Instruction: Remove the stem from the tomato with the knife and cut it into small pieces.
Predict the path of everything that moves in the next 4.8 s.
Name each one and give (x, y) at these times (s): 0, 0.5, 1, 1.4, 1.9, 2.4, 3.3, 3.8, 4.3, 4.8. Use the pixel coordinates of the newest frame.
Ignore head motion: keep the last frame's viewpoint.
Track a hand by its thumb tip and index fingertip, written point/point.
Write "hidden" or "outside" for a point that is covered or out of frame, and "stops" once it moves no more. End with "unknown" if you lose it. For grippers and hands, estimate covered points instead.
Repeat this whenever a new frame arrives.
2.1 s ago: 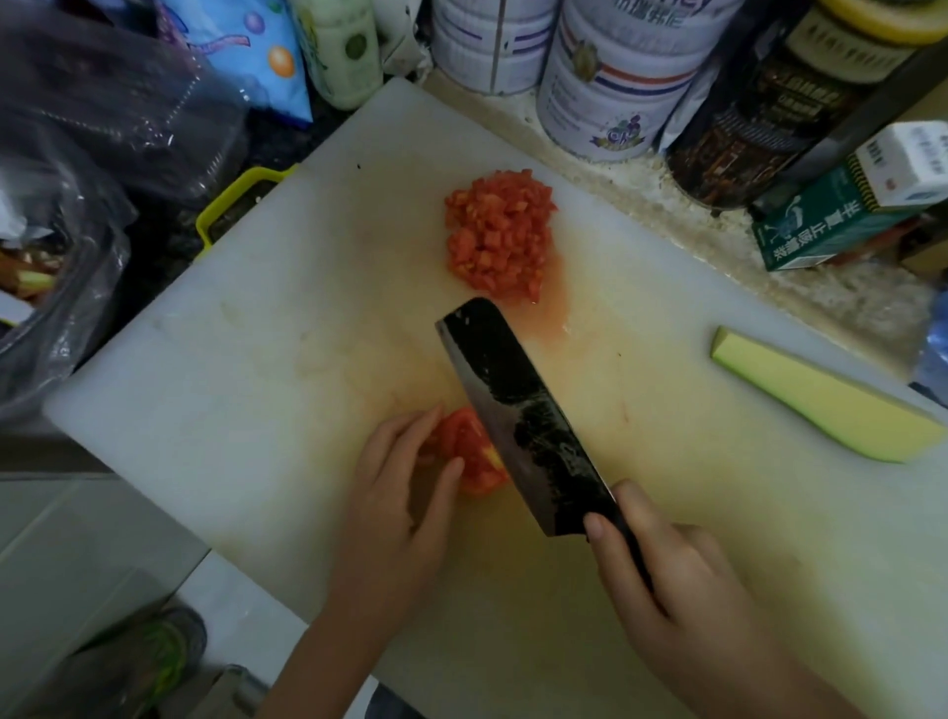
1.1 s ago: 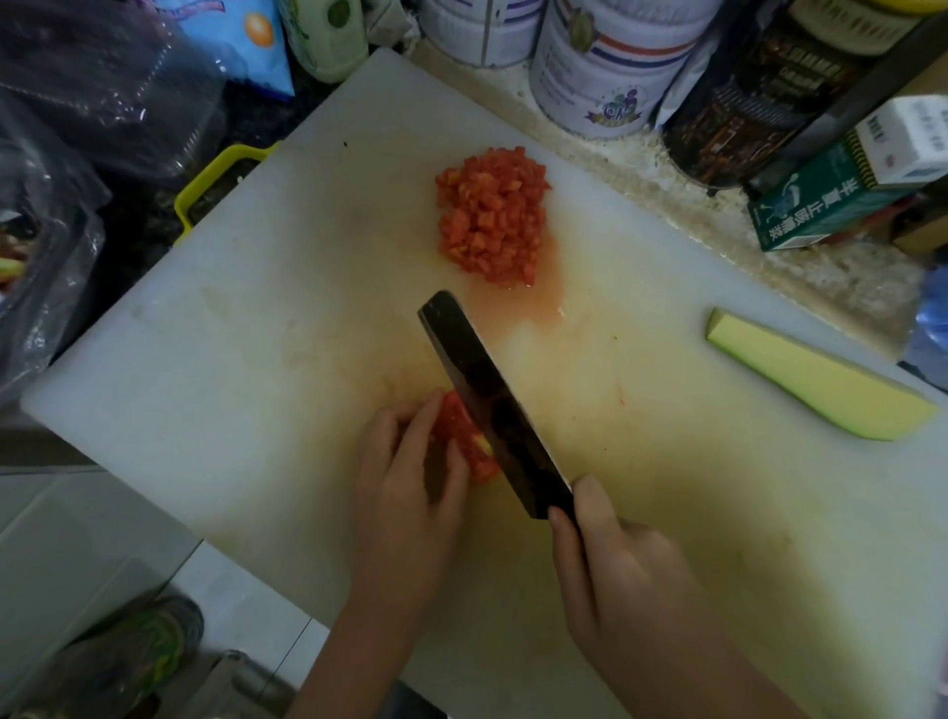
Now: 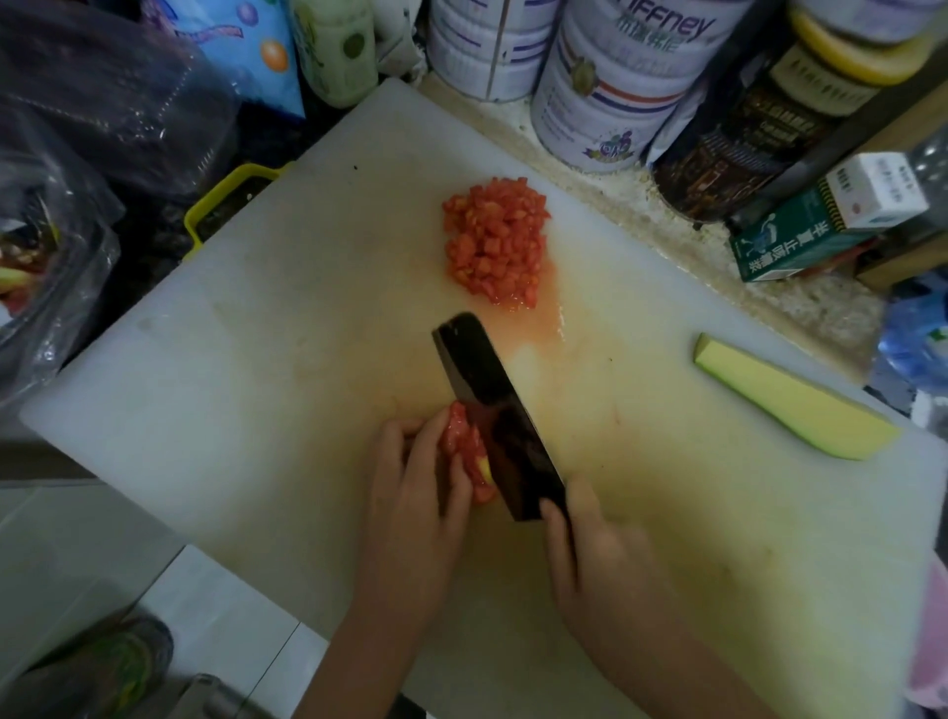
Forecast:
black kitchen cleaver: (508, 433) (524, 431) (501, 441) (496, 438) (499, 447) (491, 449) (499, 454) (561, 468) (569, 534) (549, 481)
red tomato piece: (470, 452) (468, 454) (468, 456) (475, 457) (475, 458) (478, 455) (478, 497) (474, 500) (481, 506) (489, 520)
left hand: (459, 462)/(446, 408) (460, 458)/(442, 405) (458, 456)/(443, 405) (458, 457)/(442, 405) (462, 470)/(448, 410) (458, 468)/(449, 428) (451, 460)/(445, 446) (448, 464)/(443, 444) (504, 573)/(492, 536) (522, 576)/(504, 551)
right hand: (528, 506)/(545, 510) (559, 519)/(567, 540) (524, 523)/(538, 525) (521, 510)/(533, 526) (533, 518)/(540, 531) (520, 518)/(535, 543) (523, 535)/(532, 536) (590, 557)/(606, 578) (617, 655)/(613, 645) (586, 565)/(614, 580)

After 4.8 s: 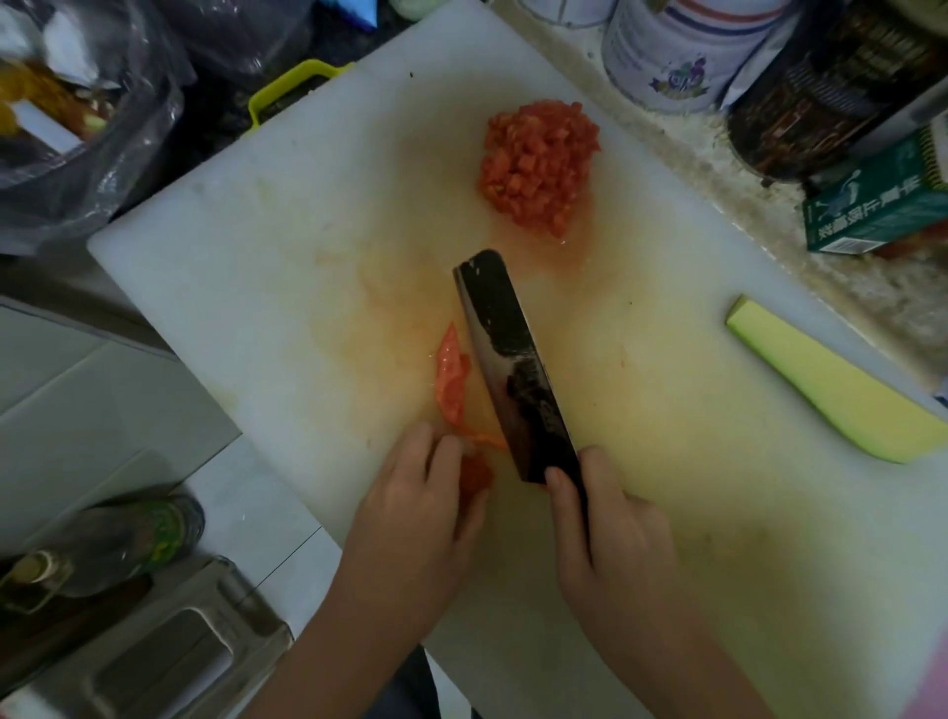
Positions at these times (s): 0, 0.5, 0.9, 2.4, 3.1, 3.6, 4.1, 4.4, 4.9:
black kitchen cleaver: (523, 385) (587, 432) (530, 424) (627, 396) (626, 374) (619, 378) (586, 365) (584, 358) (480, 383)
red tomato piece: (465, 426) (488, 403) (470, 403) (496, 385) (507, 370) (494, 377) (506, 343) (498, 346) (423, 369)
left hand: (484, 484)/(474, 459) (460, 422)/(453, 375) (469, 420)/(461, 397) (471, 469)/(482, 445) (514, 407)/(492, 373) (478, 433)/(482, 414) (509, 342)/(494, 319) (441, 353)/(412, 321) (416, 400)/(419, 381)
right hand: (543, 476)/(565, 490) (612, 547)/(622, 551) (567, 529)/(561, 541) (647, 492)/(644, 510) (651, 451)/(629, 466) (641, 444)/(632, 471) (608, 437)/(600, 450) (615, 446)/(618, 464) (506, 473)/(519, 496)

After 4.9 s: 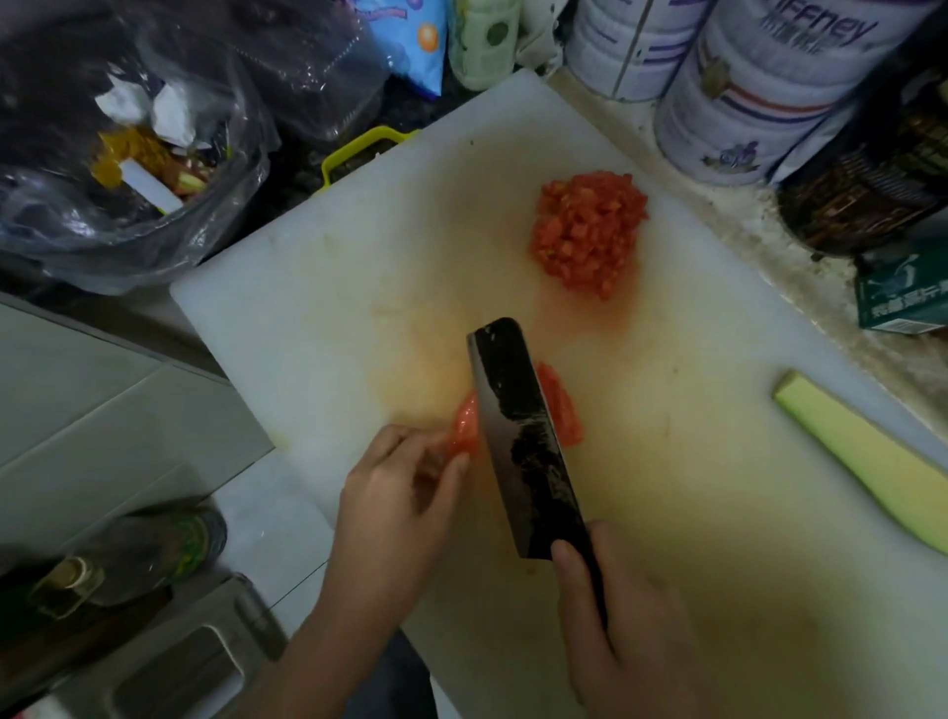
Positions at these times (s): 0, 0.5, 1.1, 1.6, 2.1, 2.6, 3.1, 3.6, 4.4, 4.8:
black kitchen cleaver: (530, 452) (490, 438) (486, 397) (482, 331) (604, 387) (659, 419) (617, 432) (655, 396) (604, 412) (567, 428)
red tomato piece: (468, 426) (467, 444) (466, 436) (467, 426) (490, 424) (511, 404) (529, 407) (536, 403) (521, 403) (496, 419)
left hand: (462, 457)/(464, 437) (463, 442)/(466, 437) (460, 448)/(462, 440) (454, 439)/(459, 427) (475, 421)/(453, 380) (492, 409)/(472, 375) (544, 389)/(475, 369) (595, 402)/(493, 354) (500, 442)/(507, 384) (480, 458)/(476, 387)
right hand: (555, 549)/(565, 571) (486, 526)/(501, 537) (473, 472)/(486, 484) (482, 414)/(492, 413) (612, 483)/(614, 509) (679, 506)/(678, 527) (645, 499)/(644, 513) (692, 485)/(689, 505) (635, 495)/(633, 507) (591, 525)/(591, 520)

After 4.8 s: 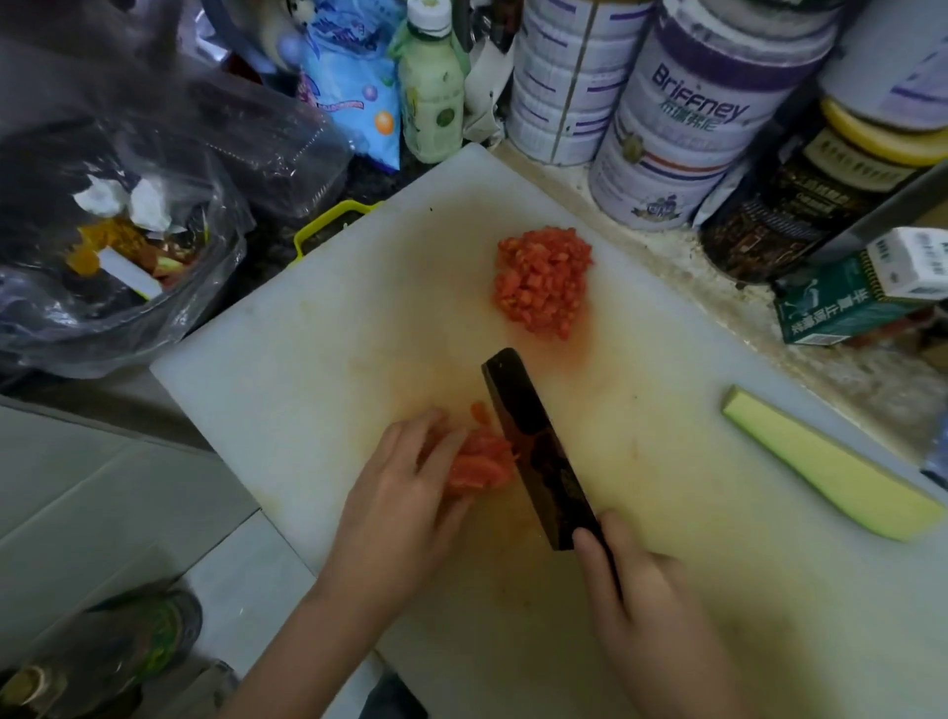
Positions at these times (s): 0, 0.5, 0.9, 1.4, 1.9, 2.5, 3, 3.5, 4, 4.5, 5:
black kitchen cleaver: (544, 461) (542, 456) (530, 483) (531, 475) (528, 473) (521, 446) (529, 433) (516, 457) (512, 442) (533, 418) (484, 374)
red tomato piece: (478, 460) (486, 459) (488, 460) (496, 461) (494, 453) (494, 448) (486, 452) (485, 457) (482, 454) (484, 455) (477, 457)
left hand: (467, 500)/(457, 431) (477, 475)/(467, 432) (474, 471)/(475, 446) (494, 469)/(487, 447) (491, 466)/(486, 446) (488, 462)/(482, 446) (482, 465)/(477, 435) (479, 468)/(476, 447) stops
right hand: (575, 550)/(575, 545) (572, 538)/(583, 559) (541, 578)/(545, 586) (550, 549)/(552, 578) (547, 541)/(555, 572) (523, 530)/(539, 542) (549, 506)/(564, 528) (529, 527)/(542, 543) (522, 521)/(535, 519) (545, 497)/(557, 503) (504, 432)/(514, 443)

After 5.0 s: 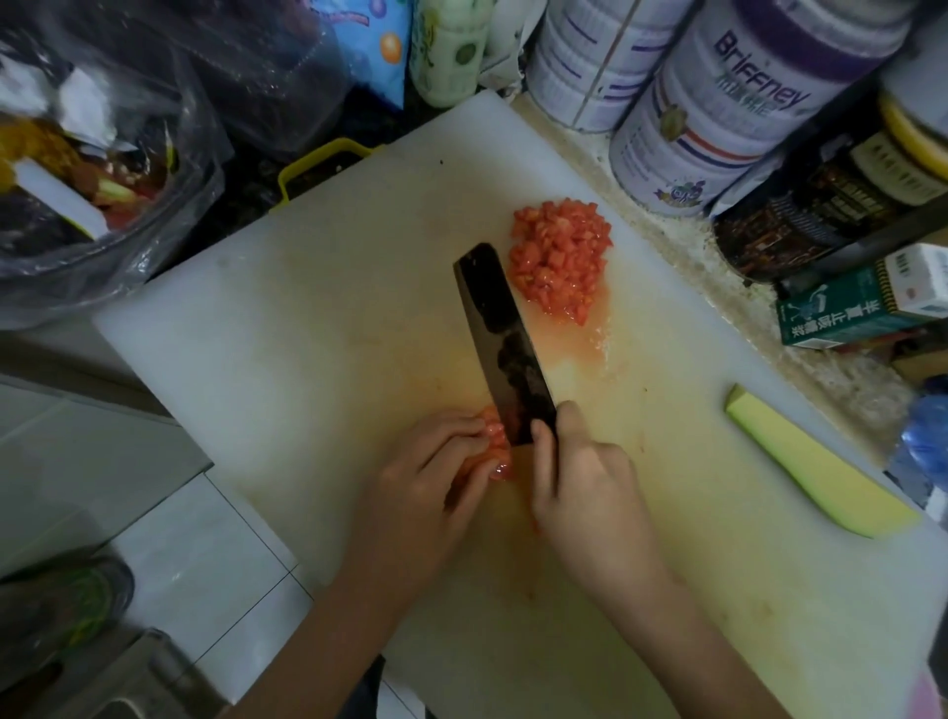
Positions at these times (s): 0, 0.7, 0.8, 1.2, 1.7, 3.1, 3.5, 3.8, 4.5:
black kitchen cleaver: (510, 359) (526, 441) (516, 442) (518, 407) (536, 410) (509, 407) (513, 407) (510, 399) (524, 426)
red tomato piece: (490, 446) (488, 448) (487, 446) (484, 454) (481, 451) (475, 457) (471, 457) (474, 454) (458, 459)
left hand: (493, 454)/(488, 432) (485, 460)/(484, 447) (484, 460)/(482, 450) (484, 456)/(479, 443) (481, 461)/(478, 423) (472, 459)/(465, 437) (482, 465)/(468, 443) (490, 457)/(478, 446) (480, 462)/(465, 419)
right hand: (528, 423)/(540, 437) (554, 514)/(557, 525) (543, 516)/(548, 530) (523, 482)/(523, 485) (550, 505)/(557, 513) (526, 487)/(535, 488) (526, 484)/(538, 495) (524, 484)/(533, 488) (547, 512)/(562, 539)

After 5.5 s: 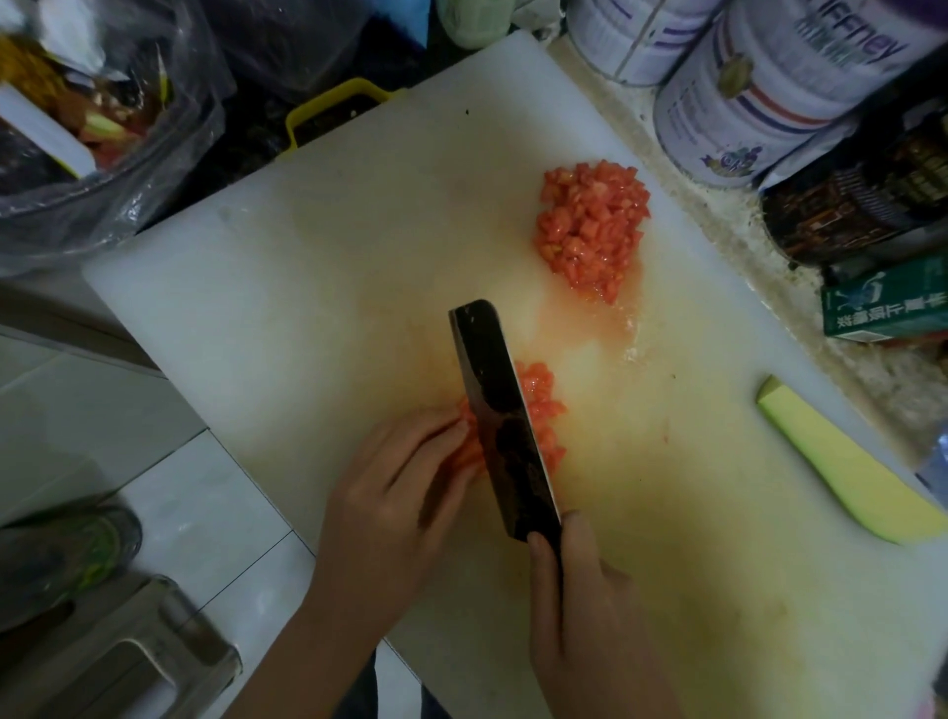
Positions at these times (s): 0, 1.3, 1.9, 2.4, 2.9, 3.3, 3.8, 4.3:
black kitchen cleaver: (510, 436) (509, 432) (481, 388) (492, 372) (501, 446) (470, 454) (504, 439) (475, 452)
red tomato piece: (471, 442) (460, 444) (528, 412) (465, 446) (448, 456) (514, 434) (454, 450) (521, 443)
left hand: (471, 459)/(459, 416) (456, 456)/(453, 422) (453, 454)/(451, 427) (451, 451)/(449, 425) (440, 478)/(428, 433) (440, 471)/(437, 435) (437, 465)/(437, 441) (420, 459)/(423, 433)
right hand: (523, 532)/(531, 523) (535, 532)/(541, 536) (499, 469)/(509, 471) (499, 455)/(510, 433) (518, 547)/(535, 529) (495, 537)/(508, 530) (504, 540)/(512, 518) (492, 552)/(506, 525)

